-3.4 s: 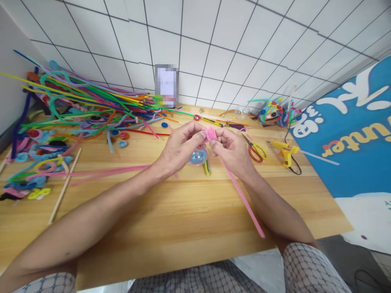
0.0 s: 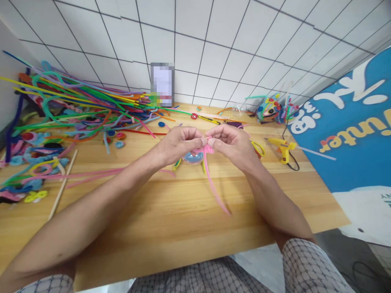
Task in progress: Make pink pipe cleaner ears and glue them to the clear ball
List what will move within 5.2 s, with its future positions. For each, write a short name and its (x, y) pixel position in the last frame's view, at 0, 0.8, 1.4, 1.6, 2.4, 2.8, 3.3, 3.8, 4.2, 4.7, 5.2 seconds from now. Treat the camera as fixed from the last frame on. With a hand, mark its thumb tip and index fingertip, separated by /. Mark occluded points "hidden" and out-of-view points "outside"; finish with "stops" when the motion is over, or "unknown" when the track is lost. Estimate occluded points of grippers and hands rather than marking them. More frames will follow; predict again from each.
folded pink pipe cleaner: (207, 148) (211, 133) (210, 135) (210, 136) (209, 138) (211, 136) (212, 136) (214, 139) (231, 123) (217, 132) (210, 131)
left hand: (211, 143)/(201, 147) (213, 138)/(206, 143) (210, 142)/(208, 145) (209, 144)/(209, 147) (208, 145)/(208, 149) (208, 143)/(205, 146) (208, 143)/(208, 148) (214, 142)/(208, 142) (218, 140)/(206, 139) (219, 139)/(207, 143) (219, 135)/(205, 137)
right hand: (205, 142)/(205, 137) (214, 130)/(215, 127) (213, 131)/(213, 129) (212, 131)/(212, 132) (209, 131)/(211, 138) (212, 128)/(214, 136) (214, 130)/(216, 139) (214, 132)/(215, 141) (236, 115)/(233, 128) (221, 135)/(218, 138) (211, 139)/(211, 139)

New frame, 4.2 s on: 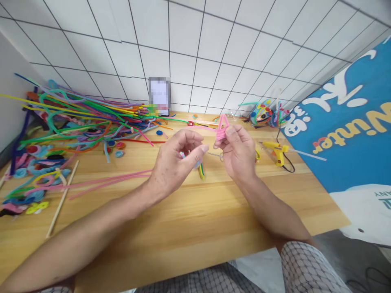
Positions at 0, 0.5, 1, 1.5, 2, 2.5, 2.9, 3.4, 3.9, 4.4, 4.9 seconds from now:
folded pink pipe cleaner: (221, 130) (209, 139) (203, 139) (207, 147) (207, 143) (204, 141) (201, 139) (201, 139) (202, 141) (201, 143) (199, 138)
left hand: (209, 147)/(200, 146) (210, 145)/(200, 150) (210, 142)/(198, 144) (213, 149)/(201, 153) (213, 146)/(201, 151) (211, 142)/(197, 146) (205, 140)/(195, 146) (206, 140)/(194, 147) (208, 141)/(195, 150) (208, 143)/(195, 148) (203, 140)/(194, 145)
right hand: (224, 124)/(224, 135) (212, 142)/(211, 144) (204, 145)/(204, 146) (209, 144)/(204, 134) (208, 143)/(205, 143) (206, 148)/(204, 146) stops

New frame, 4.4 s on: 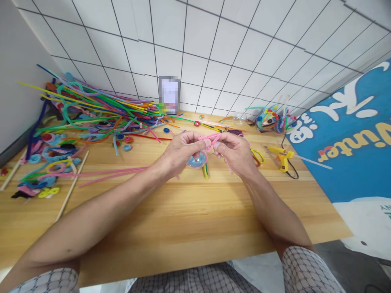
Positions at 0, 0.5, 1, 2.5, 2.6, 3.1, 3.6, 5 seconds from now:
folded pink pipe cleaner: (210, 142) (208, 137) (209, 138) (208, 138) (208, 138) (209, 140) (210, 146) (212, 153)
left hand: (217, 142)/(203, 147) (212, 139)/(202, 143) (217, 141)/(204, 144) (212, 138)/(200, 144) (212, 139)/(200, 145) (213, 142)/(201, 145) (209, 145)/(202, 147) (212, 161)/(206, 159)
right hand: (211, 145)/(210, 144) (211, 146)/(210, 144) (210, 143)/(212, 149) (211, 142)/(210, 141) (212, 144)/(211, 138) (213, 149)/(208, 149) (210, 149)/(207, 151) (207, 147)/(214, 149)

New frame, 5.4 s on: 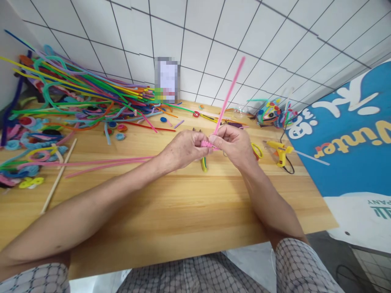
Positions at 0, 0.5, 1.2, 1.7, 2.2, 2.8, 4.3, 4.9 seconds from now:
folded pink pipe cleaner: (210, 143) (213, 142) (214, 143) (211, 140) (211, 143) (209, 141) (217, 138) (213, 134)
left hand: (211, 151)/(204, 152) (217, 150)/(209, 151) (215, 153)/(205, 154) (215, 147)/(205, 151) (214, 143)/(206, 149) (212, 148)/(209, 150) (222, 146)/(212, 147) (221, 138)/(207, 140)
right hand: (206, 137)/(215, 143) (211, 133)/(218, 139) (212, 133)/(218, 139) (209, 141)/(214, 137) (208, 140)/(214, 137) (207, 140)/(213, 139) (215, 137)/(213, 135) (215, 137)/(215, 138)

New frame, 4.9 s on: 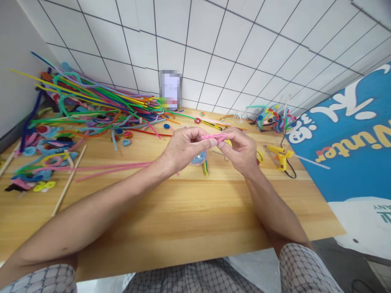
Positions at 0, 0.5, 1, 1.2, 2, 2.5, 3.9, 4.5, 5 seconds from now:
folded pink pipe cleaner: (213, 139) (212, 136) (213, 138) (213, 138) (212, 139) (212, 137) (210, 141) (214, 153) (212, 150)
left hand: (221, 143)/(208, 146) (222, 139)/(209, 138) (221, 137)/(209, 142) (222, 136)/(208, 142) (219, 139)/(207, 145) (221, 142)/(210, 144) (212, 142)/(199, 146) (217, 159)/(205, 162) (216, 159)/(205, 159)
right hand: (216, 143)/(215, 143) (211, 142)/(215, 141) (212, 142)/(214, 142) (212, 143)/(214, 143) (210, 143)/(215, 148) (212, 142)/(219, 147) (212, 147)/(210, 147) (207, 146)/(220, 152) (208, 142)/(217, 148)

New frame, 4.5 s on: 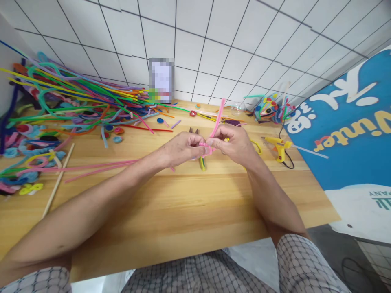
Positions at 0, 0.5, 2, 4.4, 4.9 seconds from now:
folded pink pipe cleaner: (209, 146) (207, 144) (207, 143) (197, 125) (196, 130)
left hand: (213, 153)/(200, 156) (211, 153)/(200, 154) (212, 154)/(201, 150) (202, 129)/(193, 131) (196, 130)/(196, 134)

